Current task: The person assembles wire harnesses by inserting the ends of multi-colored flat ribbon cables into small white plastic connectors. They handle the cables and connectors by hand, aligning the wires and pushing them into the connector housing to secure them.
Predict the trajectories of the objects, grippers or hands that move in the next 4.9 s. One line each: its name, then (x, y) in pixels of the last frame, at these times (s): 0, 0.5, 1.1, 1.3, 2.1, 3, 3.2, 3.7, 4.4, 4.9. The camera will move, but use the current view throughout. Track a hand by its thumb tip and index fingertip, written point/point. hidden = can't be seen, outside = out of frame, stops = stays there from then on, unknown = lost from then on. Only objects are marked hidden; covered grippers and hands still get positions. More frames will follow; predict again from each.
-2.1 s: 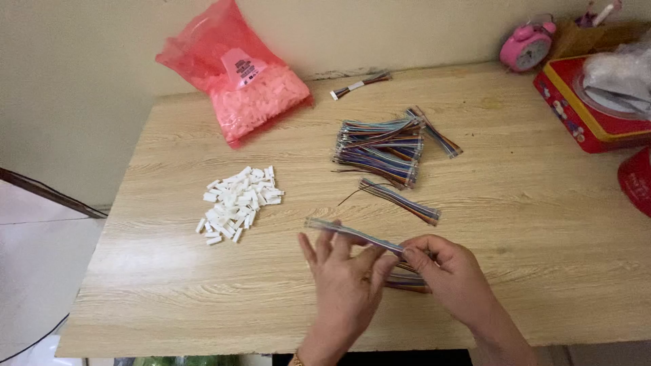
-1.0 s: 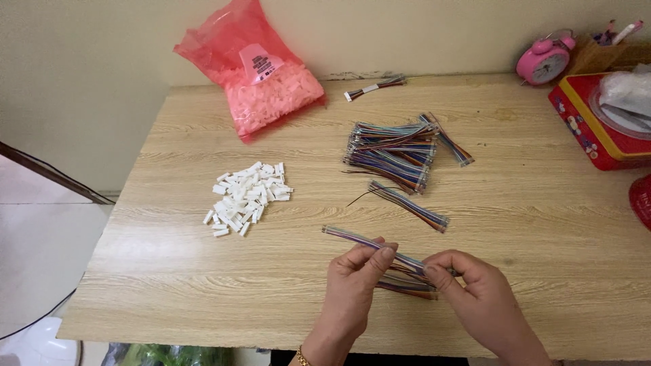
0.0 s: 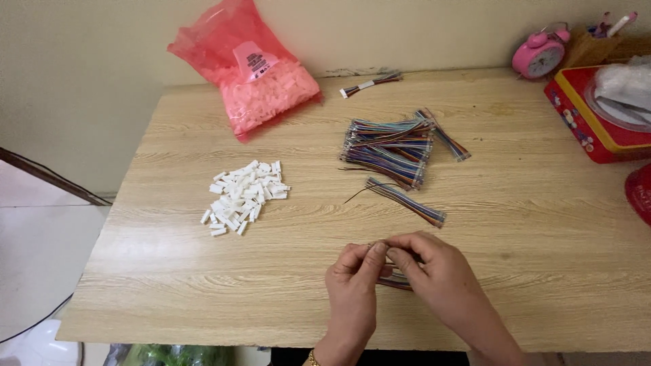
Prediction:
multicolored ribbon cable with white connector: (417, 263) (420, 264) (424, 273) (424, 270) (426, 273) (428, 279) (426, 282) (425, 282) (433, 287) (433, 287)
left hand: (380, 249)/(387, 249) (353, 241)/(379, 249) (374, 255)/(378, 262) (373, 254)/(381, 259) (374, 255)/(383, 260) (367, 280)/(374, 279) (369, 276)/(376, 281) (362, 264)/(373, 268) (367, 266)/(379, 267) (368, 268)/(378, 270)
right hand: (392, 253)/(388, 244) (397, 256)/(396, 259) (396, 265)/(397, 271) (400, 261)/(401, 266) (400, 263)/(403, 265) (403, 255)/(402, 258) (400, 261)/(401, 266) (391, 269)/(396, 271) stops

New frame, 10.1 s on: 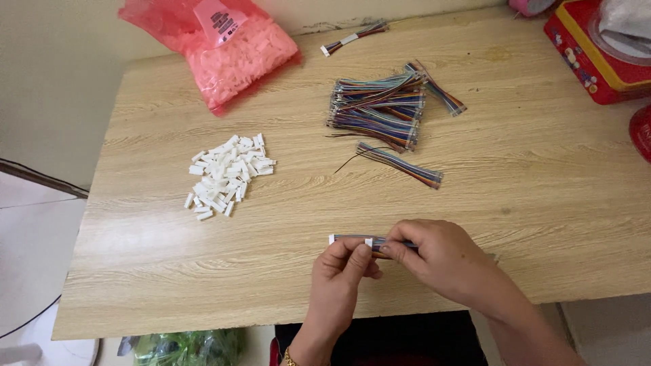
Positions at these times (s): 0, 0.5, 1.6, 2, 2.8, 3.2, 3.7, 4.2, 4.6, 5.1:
multicolored ribbon cable with white connector: (430, 251) (429, 250) (431, 252) (428, 250) (387, 230) (379, 230) stops
multicolored ribbon cable without connector: (400, 164) (400, 164) (400, 164) (400, 164) (404, 169) (416, 181) (373, 219) (362, 228) (353, 224) (358, 221)
left hand: (365, 247)/(374, 246) (366, 248)/(373, 239) (370, 251)/(377, 246) (360, 244)/(370, 242) (341, 237)/(335, 224) (350, 248)/(347, 232) (402, 241)/(405, 238) (394, 235)/(392, 216) (385, 232)/(394, 234) (393, 233)/(402, 237)
right hand: (387, 248)/(390, 244) (382, 251)/(387, 244) (382, 253)/(384, 249) (377, 251)/(377, 248) (427, 193)/(438, 174) (451, 196)/(456, 197) (433, 224)/(420, 228) (424, 226)/(406, 219) (410, 232)/(407, 211) (415, 227)/(411, 215)

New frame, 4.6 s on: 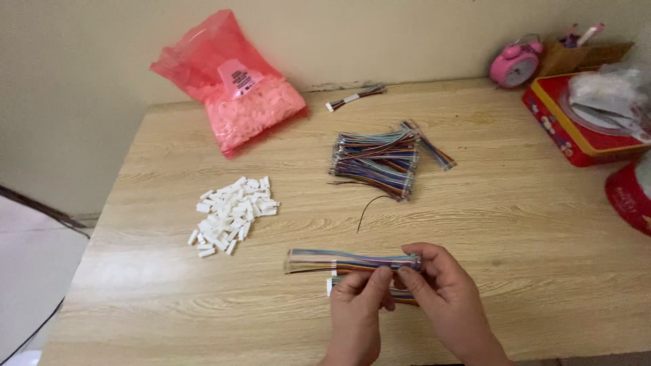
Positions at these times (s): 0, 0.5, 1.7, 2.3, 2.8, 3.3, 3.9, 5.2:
multicolored ribbon cable without connector: (354, 261) (359, 259) (387, 251) (399, 272) (410, 274) (414, 280) stops
left hand: (384, 271)/(392, 274) (391, 272)/(399, 276) (332, 244)/(338, 244) (377, 261)/(381, 271) (384, 266)/(389, 263) (377, 265)/(382, 267) (375, 266)/(382, 271) (366, 263)/(381, 259)
right hand: (407, 272)/(404, 251) (412, 267)/(408, 255) (441, 252)/(438, 248) (390, 266)/(382, 254) (396, 270)/(391, 267) (392, 271)/(396, 271) (394, 276)/(387, 276) (394, 273)/(397, 273)

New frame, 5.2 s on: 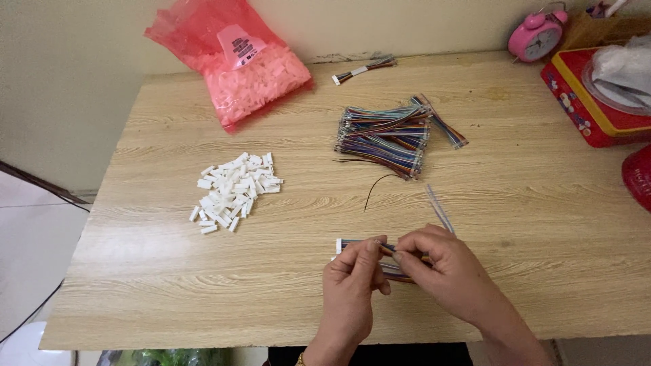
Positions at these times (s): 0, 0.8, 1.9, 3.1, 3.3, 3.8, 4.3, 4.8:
multicolored ribbon cable without connector: (423, 261) (423, 260) (411, 258) (380, 242) (376, 241) (378, 239) (375, 242) (396, 248)
left hand: (370, 245)/(386, 242) (363, 243)/(378, 242) (360, 241)/(368, 243) (394, 251)/(404, 250) (392, 251)/(400, 252) (402, 255)/(415, 265) (392, 251)/(401, 262) (347, 235)/(356, 242)
right hand: (399, 256)/(401, 256) (379, 251)/(379, 249) (394, 260)/(386, 258) (417, 261)/(413, 235) (419, 255)/(414, 236) (422, 253)/(419, 235) (422, 257)/(420, 235) (448, 259)/(449, 237)

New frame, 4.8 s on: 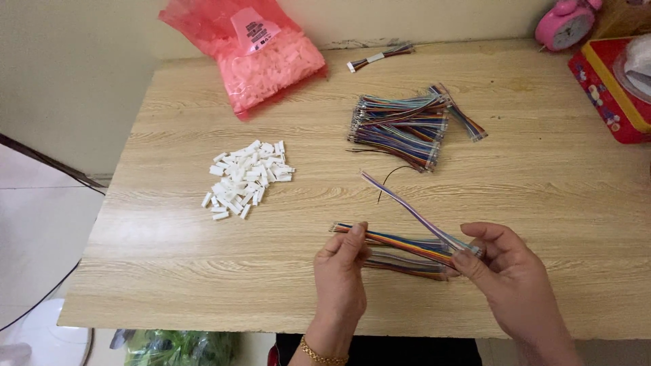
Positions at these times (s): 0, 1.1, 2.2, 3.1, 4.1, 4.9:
multicolored ribbon cable without connector: (407, 241) (415, 258) (424, 257) stops
left hand: (357, 227)/(365, 234) (370, 239)/(375, 245) (379, 243)/(389, 241) (379, 241)/(387, 242) (380, 246)/(389, 245) (383, 250)/(389, 249)
right hand: (460, 254)/(462, 232) (393, 264)/(402, 265) (395, 255)/(394, 255) (401, 256)/(404, 255) (393, 250)/(388, 256) (397, 254)/(397, 260)

